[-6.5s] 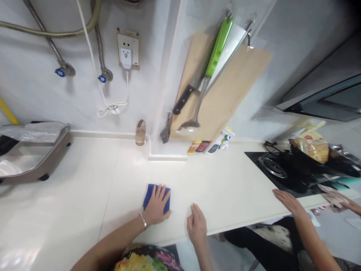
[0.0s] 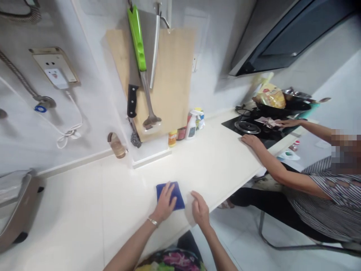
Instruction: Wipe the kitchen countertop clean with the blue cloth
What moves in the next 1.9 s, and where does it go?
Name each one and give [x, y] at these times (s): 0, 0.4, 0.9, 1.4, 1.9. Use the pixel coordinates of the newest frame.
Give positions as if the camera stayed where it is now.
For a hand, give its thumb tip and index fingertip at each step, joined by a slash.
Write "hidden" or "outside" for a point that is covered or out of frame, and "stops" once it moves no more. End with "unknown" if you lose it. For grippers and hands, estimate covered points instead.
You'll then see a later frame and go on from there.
blue cloth: [170, 196] [171, 198] [185, 199] [213, 181] [216, 172]
left hand: [174, 200]/[173, 186] [121, 209]/[117, 201] [122, 210]/[114, 203] [121, 210]/[114, 204] [123, 207]/[115, 205]
right hand: [197, 203]/[193, 193] [163, 199]/[160, 187] [176, 203]/[172, 191] [206, 181]/[202, 172] [211, 172]/[208, 165]

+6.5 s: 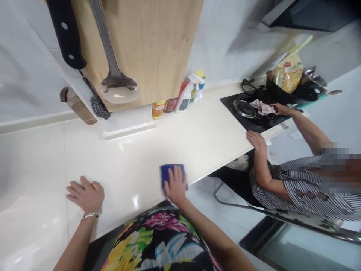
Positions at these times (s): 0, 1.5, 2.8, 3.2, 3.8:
blue cloth: [174, 179] [180, 162] [168, 121] [170, 125] [167, 163]
right hand: [165, 182]/[169, 169] [177, 165]/[175, 154] [165, 122]/[164, 115] [166, 126]/[165, 120] [163, 166]/[161, 157]

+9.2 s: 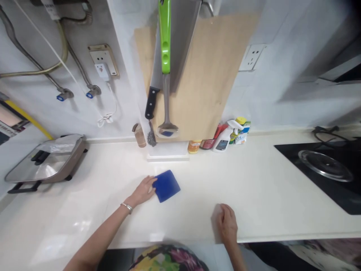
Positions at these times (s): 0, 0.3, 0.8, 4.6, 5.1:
blue cloth: [166, 186] [165, 185] [176, 172] [128, 156] [130, 149]
left hand: [154, 191]/[158, 181] [175, 191]/[172, 178] [186, 181]/[186, 169] [134, 156]/[134, 149] [136, 150]/[137, 144]

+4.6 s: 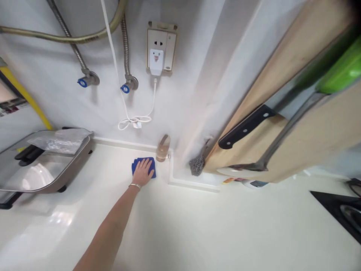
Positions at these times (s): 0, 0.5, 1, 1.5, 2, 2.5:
blue cloth: [144, 168] [146, 158] [146, 180] [191, 210] [221, 203] [203, 206]
left hand: [153, 170]/[152, 161] [154, 162]/[155, 153] [156, 185]/[155, 174] [202, 222]/[204, 206] [233, 216]/[232, 201] [215, 218]/[216, 203]

